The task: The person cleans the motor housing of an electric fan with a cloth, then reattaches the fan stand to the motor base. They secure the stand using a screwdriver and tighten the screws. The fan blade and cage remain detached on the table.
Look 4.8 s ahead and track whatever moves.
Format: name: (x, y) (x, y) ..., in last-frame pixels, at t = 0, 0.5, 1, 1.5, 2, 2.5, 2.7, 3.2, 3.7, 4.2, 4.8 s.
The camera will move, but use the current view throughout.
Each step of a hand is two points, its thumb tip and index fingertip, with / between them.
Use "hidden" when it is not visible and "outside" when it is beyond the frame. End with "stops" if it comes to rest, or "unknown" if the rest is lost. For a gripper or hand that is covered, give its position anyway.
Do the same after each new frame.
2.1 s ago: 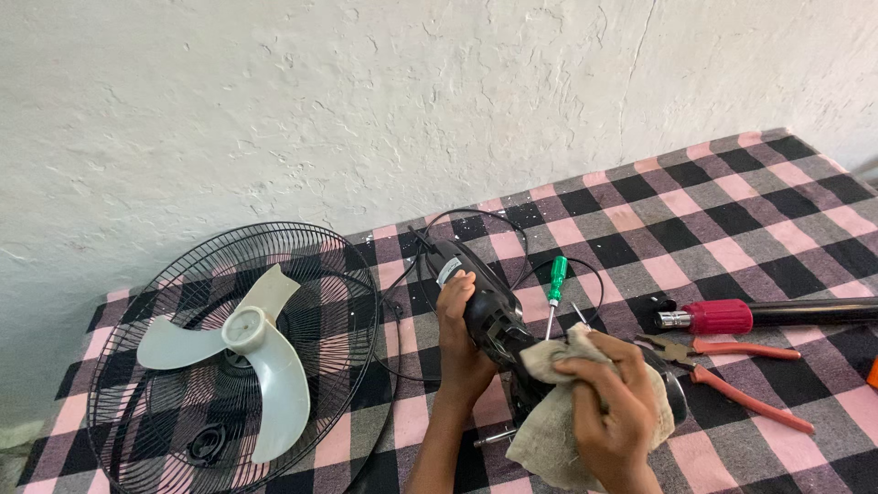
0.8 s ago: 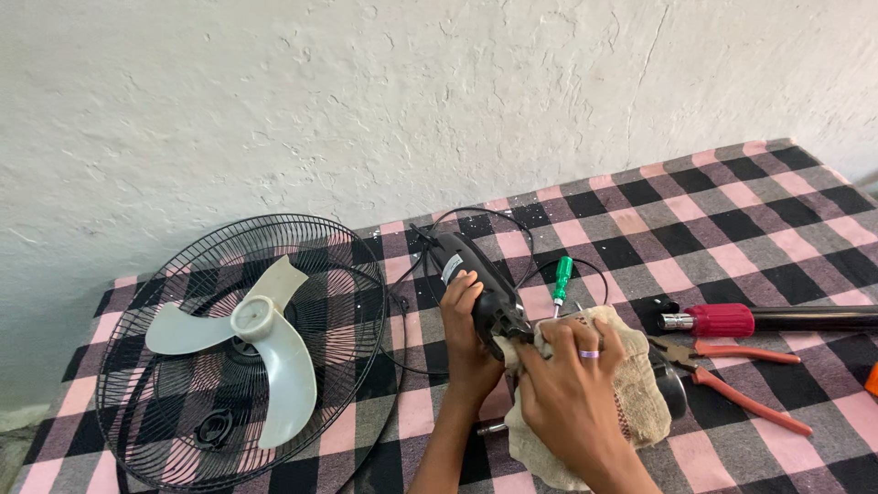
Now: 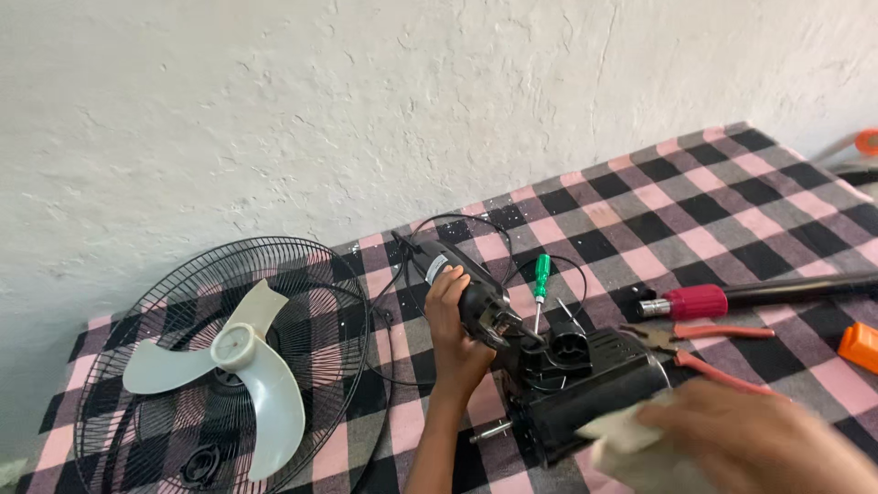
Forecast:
beige cleaning cloth: (634, 450) (742, 399) outside (699, 333) (558, 332) (544, 327) (532, 334) (619, 336) (587, 331) (573, 324) (603, 354)
black fan motor housing: (583, 398) (583, 398) (583, 398) (583, 398) (583, 398) (561, 389) (559, 394) (574, 380) (576, 376) (575, 381) (549, 389)
black fan stand column with red controls: (466, 288) (485, 278) (473, 276) (469, 272) (442, 266) (454, 258) stops
left hand: (493, 316)/(467, 281) (526, 304)/(506, 257) (505, 298)/(487, 259) (508, 296)/(465, 257) (493, 301)/(431, 278) (496, 311)/(441, 285) (495, 306)/(453, 288) (506, 314)/(516, 340) (527, 349)/(526, 327) (538, 352)/(532, 336) (506, 312)/(526, 319)
right hand: (659, 486)/(630, 467) (630, 428)/(605, 419) (754, 334)/(741, 304) (658, 422)/(632, 407) (581, 376)/(568, 357) (551, 301)/(540, 270) (536, 314)/(531, 282) (625, 323)/(625, 311) (539, 317)/(578, 325) (541, 315)/(581, 316) (576, 389)/(585, 374)

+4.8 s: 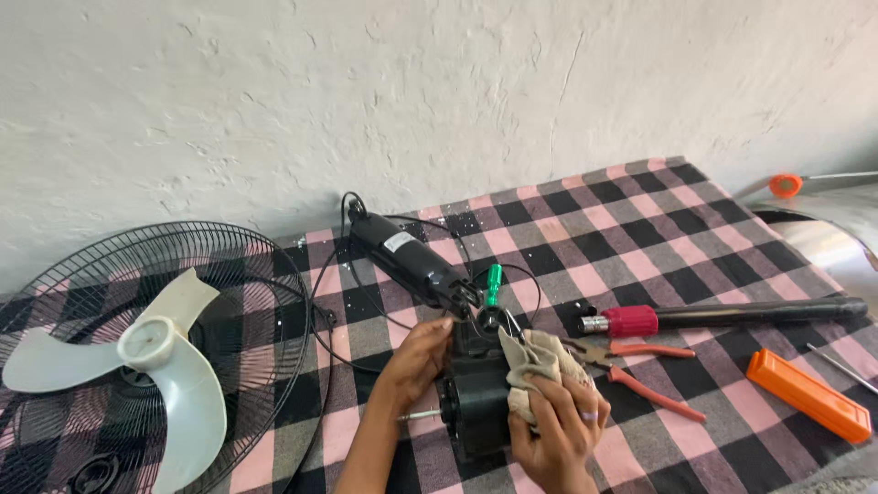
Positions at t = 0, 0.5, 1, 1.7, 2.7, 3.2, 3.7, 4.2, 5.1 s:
beige cleaning cloth: (542, 368) (538, 353) (569, 347) (568, 341) (531, 312) (524, 307) (531, 307) (534, 306) (500, 297)
black fan motor housing: (487, 401) (492, 397) (512, 424) (509, 412) (485, 395) (476, 393) (479, 386) (475, 386) (454, 368)
black fan stand column with red controls: (407, 258) (404, 263) (437, 302) (438, 298) (386, 267) (374, 275) (375, 264) (341, 239) (329, 215)
left hand: (451, 318)/(470, 327) (439, 327)/(448, 336) (479, 392)/(487, 368) (477, 375)/(486, 368) (414, 342)/(426, 351) (435, 350)/(427, 308) (395, 340)/(416, 302) (378, 290)/(376, 266) (385, 278)/(368, 252)
right hand: (513, 401)/(523, 386) (523, 387)/(529, 378) (559, 382)/(570, 376) (556, 372)/(566, 367) (516, 337)/(526, 328) (510, 335)/(520, 325) (515, 338)/(525, 327) (514, 337)/(524, 323) (484, 315)/(495, 309)

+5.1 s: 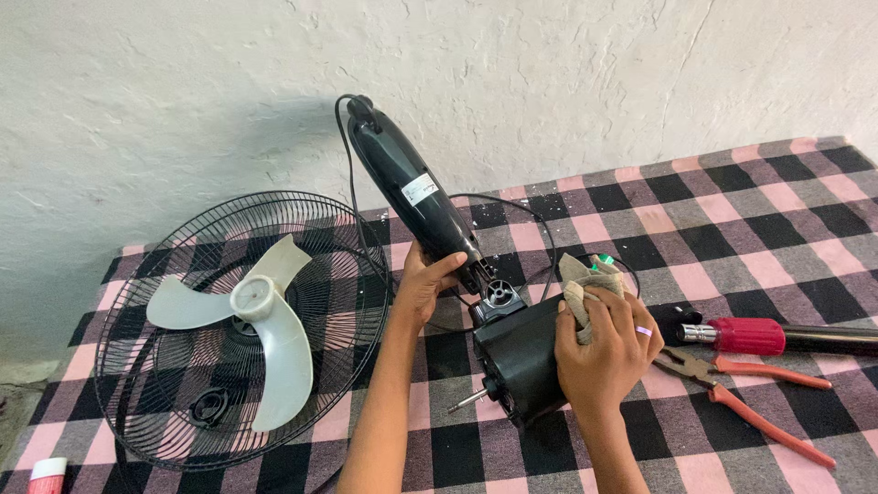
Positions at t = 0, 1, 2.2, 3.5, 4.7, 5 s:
beige cleaning cloth: (587, 288) (596, 287) (486, 318) (628, 321) (645, 333) (638, 330)
black fan motor housing: (528, 357) (529, 353) (562, 330) (553, 347) (558, 349) (569, 366)
black fan stand column with red controls: (412, 189) (389, 237) (394, 225) (416, 224) (406, 231) (460, 255)
left hand: (463, 256)/(447, 229) (485, 297)/(470, 269) (478, 295)/(496, 288) (491, 295)/(505, 292) (495, 314)/(491, 291) (510, 324)/(511, 310)
right hand: (566, 305)/(579, 300) (569, 311)/(582, 305) (483, 376)/(473, 343) (592, 386)/(631, 320) (596, 375)/(647, 333) (604, 384)/(641, 327)

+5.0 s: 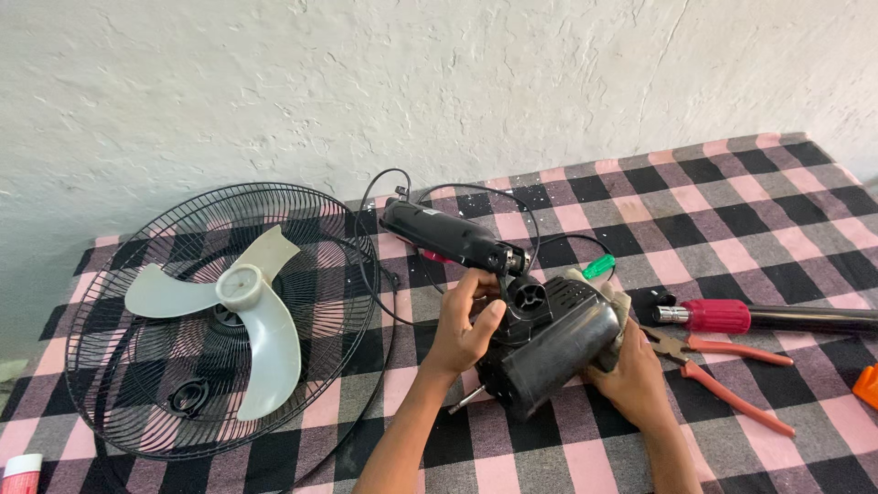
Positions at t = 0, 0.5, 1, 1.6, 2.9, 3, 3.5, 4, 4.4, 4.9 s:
beige cleaning cloth: (613, 313) (628, 348) (630, 295) (599, 281) (613, 293) (618, 319) (614, 311) (603, 338) (586, 357) (595, 317)
black fan motor housing: (551, 346) (542, 384) (557, 340) (557, 332) (563, 336) (575, 321) (563, 317) (574, 325) (578, 321) (565, 327)
black fan stand column with red controls: (450, 237) (445, 249) (464, 242) (484, 245) stops
left hand: (499, 303)/(498, 291) (515, 329)/(507, 336) (521, 363)/(515, 306) (561, 348)/(538, 299) (568, 330)/(548, 303) (564, 325)/(545, 299) (560, 329)/(542, 301) (566, 332)/(548, 302) (565, 328)/(544, 302) (565, 333)/(543, 307)
right hand: (582, 364)/(616, 310) (605, 363)/(620, 363) (636, 306)/(640, 305) (597, 330)/(589, 309) (592, 340)/(589, 318) (591, 362)/(590, 338) (582, 359)/(584, 332) (562, 367)/(590, 325) (571, 374)/(594, 351) (601, 286)/(594, 266)

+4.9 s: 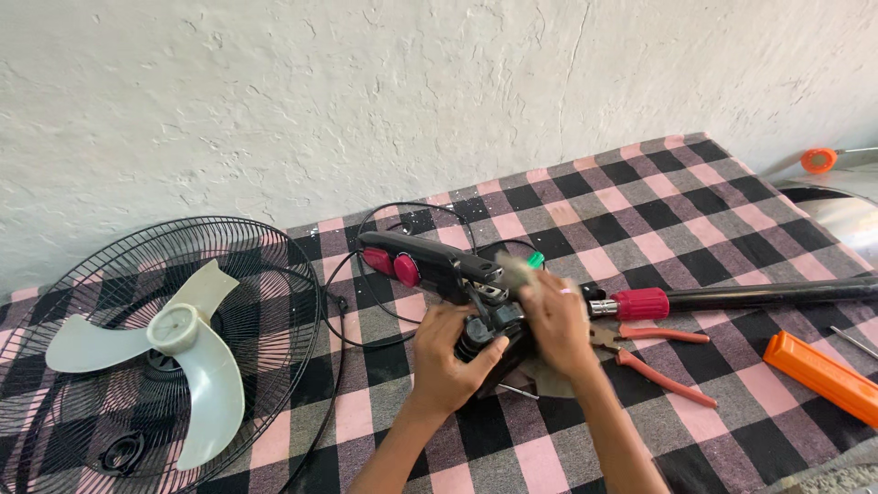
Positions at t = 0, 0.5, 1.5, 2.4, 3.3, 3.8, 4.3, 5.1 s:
beige cleaning cloth: (535, 322) (543, 322) (567, 345) hidden (688, 470) (677, 453) (625, 412) (635, 336)
black fan motor housing: (505, 336) (483, 356) (495, 358) (483, 287) (483, 287) (483, 287) (488, 284) (414, 268)
black fan stand column with red controls: (425, 265) (430, 277) (478, 171) (716, 397) (693, 385) (639, 418) (693, 430) (594, 352)
black power cord: (416, 203) (416, 203) (416, 203) (416, 203) (416, 203) (417, 346) (395, 205) (395, 205)
left hand: (505, 342)/(483, 319) (440, 296)/(429, 328) (566, 308)/(443, 178) (706, 440)/(729, 388) (562, 350)/(565, 325) (465, 440)/(454, 417) (516, 322)/(498, 237) (445, 266)/(368, 247)
right hand: (537, 292)/(530, 274) (544, 325)/(541, 304) (483, 378)/(526, 305) (513, 403)/(515, 389) (703, 426)/(708, 405) (674, 428)/(686, 395) (584, 430)/(598, 357) (547, 304)/(553, 269)

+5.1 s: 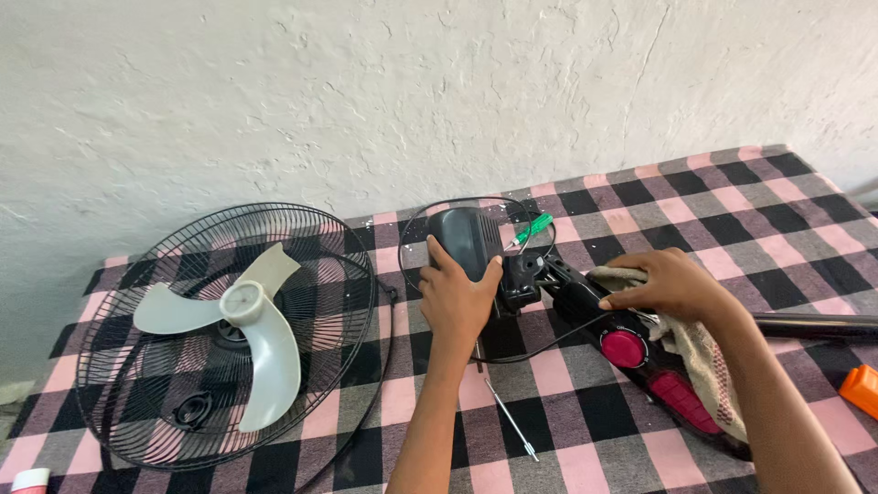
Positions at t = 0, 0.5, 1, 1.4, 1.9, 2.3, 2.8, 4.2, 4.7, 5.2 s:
beige cleaning cloth: (693, 350) (538, 279) (544, 301) (568, 280) (571, 276) (583, 299) (615, 412) stops
black fan motor housing: (469, 261) (488, 266) (504, 276) (489, 263) (493, 261) (503, 263) (513, 267) (522, 260) (542, 261) (542, 261)
black fan stand column with red controls: (648, 360) (665, 368) (665, 368) (665, 368) (665, 368) (665, 368) (665, 368) (665, 371) (660, 371) (693, 359)
black power cord: (453, 200) (453, 200) (453, 200) (453, 200) (453, 200) (453, 200) (453, 200) (453, 200) (596, 270) (522, 261)
left hand: (499, 261)/(426, 238) (498, 250)/(458, 230) (478, 258)/(465, 245) (469, 270)/(456, 253) (457, 273)/(460, 255) (467, 275)/(472, 264) (487, 293)/(477, 287) (540, 325)/(510, 305) (626, 276)/(636, 240) (556, 269)/(541, 264)
right hand: (600, 307)/(608, 274) (490, 207)/(491, 198) (483, 267)/(483, 233) (475, 220)/(489, 194) (464, 225)/(471, 200) (488, 254)/(490, 231) (519, 430)/(520, 426) (669, 414)/(683, 390) (671, 453)/(705, 390) (750, 442)/(791, 403)

